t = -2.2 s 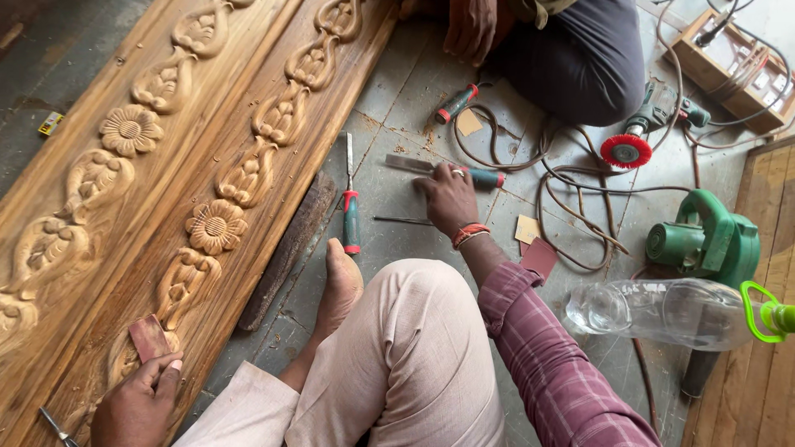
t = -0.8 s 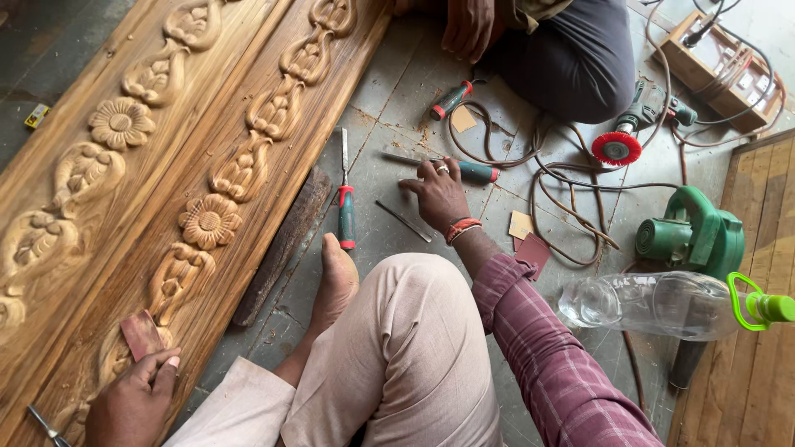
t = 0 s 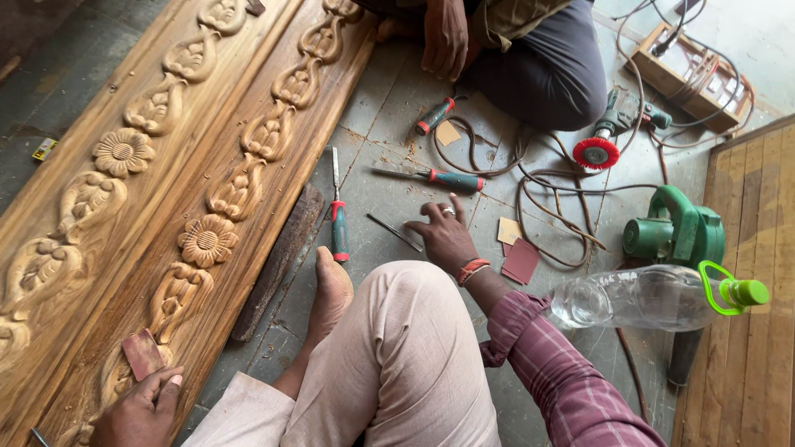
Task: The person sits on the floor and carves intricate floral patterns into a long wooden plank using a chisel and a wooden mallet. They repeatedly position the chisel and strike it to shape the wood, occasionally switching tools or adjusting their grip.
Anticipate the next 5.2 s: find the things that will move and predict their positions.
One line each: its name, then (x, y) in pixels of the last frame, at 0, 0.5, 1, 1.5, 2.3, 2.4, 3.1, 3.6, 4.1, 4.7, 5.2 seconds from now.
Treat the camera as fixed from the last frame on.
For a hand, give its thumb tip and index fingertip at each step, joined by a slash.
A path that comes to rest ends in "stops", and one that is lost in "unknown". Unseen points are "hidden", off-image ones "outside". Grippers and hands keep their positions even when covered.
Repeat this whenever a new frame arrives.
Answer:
small folded red sandpaper piece: (143, 354) (146, 349) (135, 356) (96, 405) (96, 405) (96, 405) (96, 405) (96, 405) (96, 405) (96, 405) (124, 374)
flat steel chisel with taped middle: hidden hidden hidden outside outside outside outside outside outside (89, 343) (106, 361)
dark wooden mallet stick: (278, 263) (278, 263) (278, 263) (278, 263) (278, 263) (278, 263) (278, 263) (278, 263) (303, 238) stops
left hand: (177, 379)/(176, 369) (177, 379)/(175, 370) (177, 381)/(174, 374) (211, 395)/(195, 368) (296, 397)/(291, 389) (325, 372)/(315, 362) outside outside outside (92, 371)/(90, 380) (138, 356)/(112, 357)
right hand: (430, 231)/(407, 226) (440, 218)/(418, 217) (425, 194)/(405, 193) (450, 292)/(448, 279) (479, 326)/(473, 310) (487, 325)/(481, 311) (442, 310)/(442, 301) (267, 319)/(257, 301) (260, 311)/(282, 282) (274, 295)/(296, 268) (263, 287)/(282, 268)

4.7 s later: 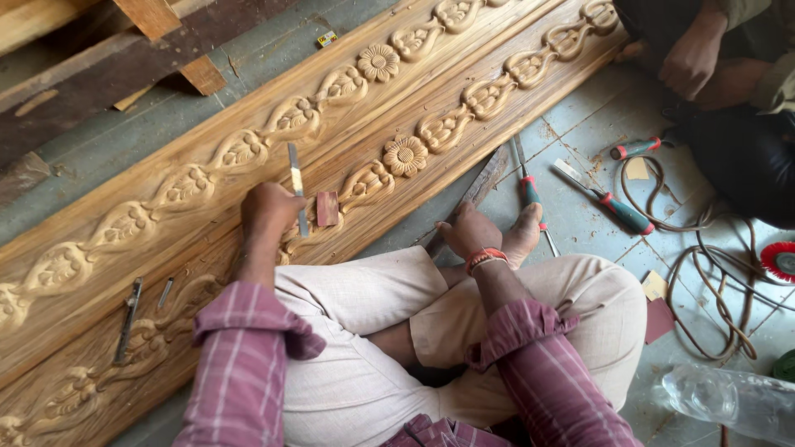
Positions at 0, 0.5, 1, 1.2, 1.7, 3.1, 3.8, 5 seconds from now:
small folded red sandpaper piece: (327, 209) (327, 218) (326, 195) (368, 204) (405, 195) (386, 188) hidden hidden
flat steel chisel with taped middle: (297, 186) (302, 205) (311, 245) stops
left hand: (303, 203)/(296, 209) (331, 212)/(312, 203) (332, 183)/(324, 187) (360, 194)/(356, 195) (320, 179)/(314, 183) (333, 178)/(330, 178) stops
right hand: (438, 224)/(462, 214) (432, 214)/(451, 208) (423, 197)/(435, 190) (382, 216)/(383, 194) (412, 199)/(412, 191) (387, 204)/(380, 196) (380, 212)/(375, 202) (356, 230)/(348, 225)

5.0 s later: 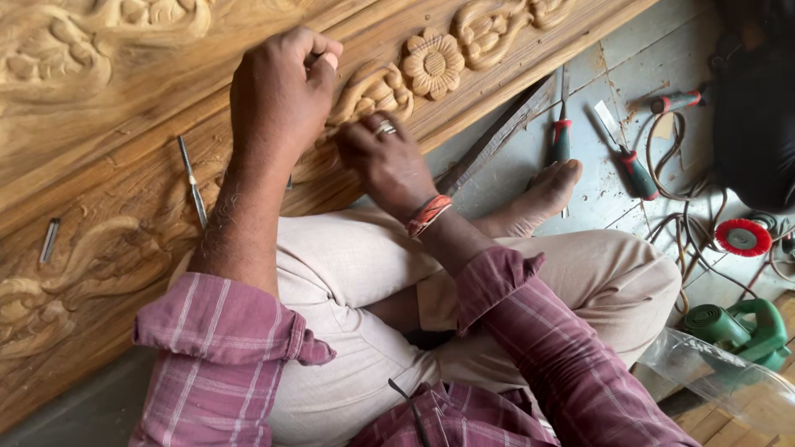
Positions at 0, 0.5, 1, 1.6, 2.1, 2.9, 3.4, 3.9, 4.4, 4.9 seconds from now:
flat steel chisel with taped middle: (289, 183) (289, 183) (289, 183) (289, 183) (289, 183) (289, 183) (284, 122) (276, 152) stops
dark wooden mallet stick: (497, 134) (497, 134) (497, 134) (497, 134) (497, 134) (497, 134) (497, 134) (497, 134) (496, 155) (496, 143)
left hand: (332, 66)/(329, 65) (329, 64)/(331, 65) (333, 64)/(333, 63) (330, 64)/(334, 61) (337, 68)/(339, 65) (297, 135)/(264, 121) (247, 131)/(241, 134) (222, 124)/(220, 126) outside (191, 184)/(171, 192)
right hand: (356, 159)/(345, 149) (355, 152)/(338, 131) (402, 135)/(382, 110) (407, 143)/(408, 100) (407, 133)/(417, 99) (398, 137)/(397, 108) (476, 149)/(469, 132) (473, 149)/(494, 125) (443, 166)/(479, 170) (465, 149)/(501, 149)

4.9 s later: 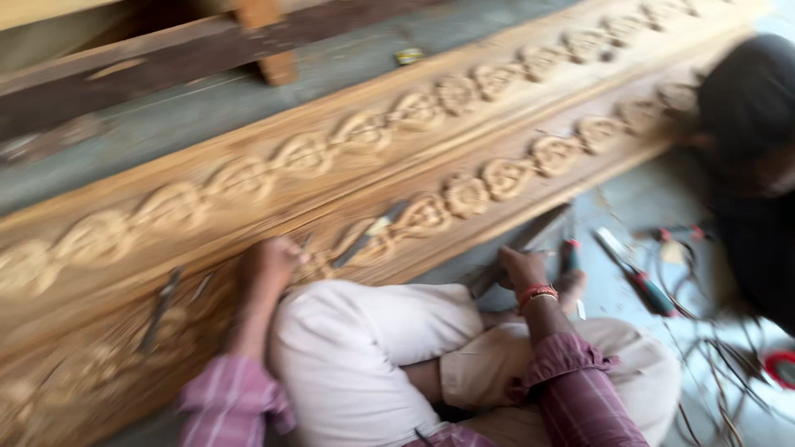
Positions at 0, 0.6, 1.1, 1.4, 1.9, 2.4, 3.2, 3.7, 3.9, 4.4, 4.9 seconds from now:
thin steel carving chisel: (302, 248) (360, 197) (411, 195) (428, 196) (431, 201) (439, 205) (427, 209) (427, 204) (423, 206) (421, 204) (411, 204)
dark wooden mallet stick: (524, 246) (569, 214) (547, 215) (542, 229) (535, 243) (516, 233) (519, 237) (525, 237) (534, 242) (516, 237) (515, 236)
left hand: (308, 254)/(293, 258) (378, 191)/(369, 187) (427, 206)/(429, 194) (440, 210)/(438, 203) (439, 213)/(440, 201) (440, 213)/(445, 208) (435, 209)/(436, 204) (437, 209)/(437, 204) (438, 212)/(434, 206) (431, 213)/(431, 206) (427, 218)/(424, 211)
right hand: (500, 249)/(530, 252) (553, 250)/(551, 241) (533, 250)/(534, 245) (529, 251)/(529, 243) (530, 248)/(526, 237) (504, 262)/(527, 230) (508, 262)/(534, 227) (514, 256)/(536, 222) (516, 256)/(539, 225) (510, 260)/(531, 229) (510, 266)/(529, 230)

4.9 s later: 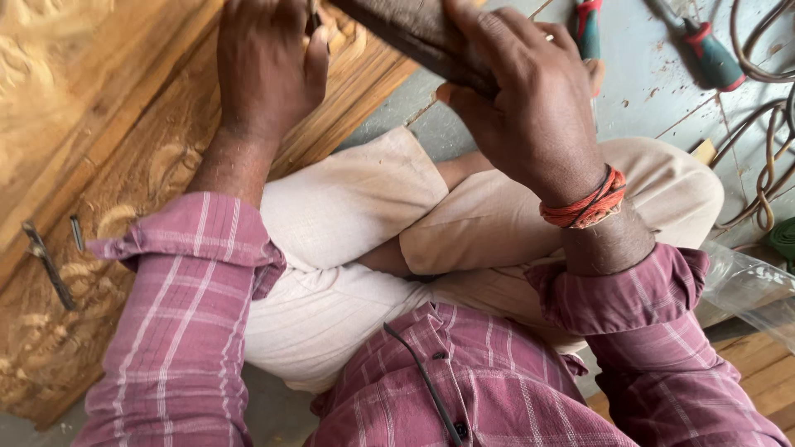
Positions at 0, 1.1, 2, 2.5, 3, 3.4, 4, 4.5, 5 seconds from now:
thin steel carving chisel: (312, 17) (331, 29) hidden hidden (335, 51) (332, 50) (322, 42) (307, 32) (288, 20)
dark wooden mallet stick: (416, 35) (530, 69) (515, 52) (522, 46) (478, 50) (467, 57) (423, 52) (533, 5) outside
left hand: (309, 38)/(298, 27) (325, 5)/(317, 2) unknown
right hand: (446, 97)/(463, 8) (507, 44)/(515, 0) (487, 63)/(513, 77) (479, 44)/(498, 48) (467, 60)/(488, 48) (458, 74)/(482, 55) (438, 98)/(443, 25) (505, 42)/outside outside

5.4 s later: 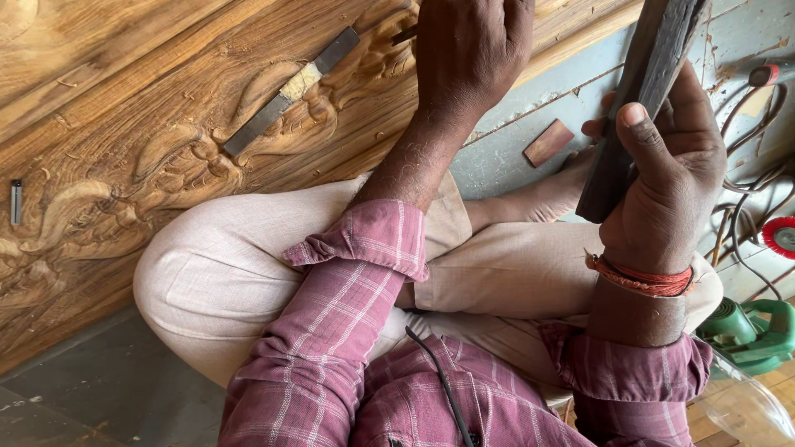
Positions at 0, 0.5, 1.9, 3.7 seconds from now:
thin steel carving chisel: (405, 35) (408, 36) (418, 38) (426, 32)
dark wooden mallet stick: (641, 102) (607, 102) (564, 110) (609, 120)
left hand: outside/(500, 2) outside/(505, 6) (550, 9)/(536, 10) outside/(526, 15)
right hand: (628, 109)/(659, 55) (575, 126)/(632, 57) (532, 148)/(591, 105) (586, 140)/(632, 101)

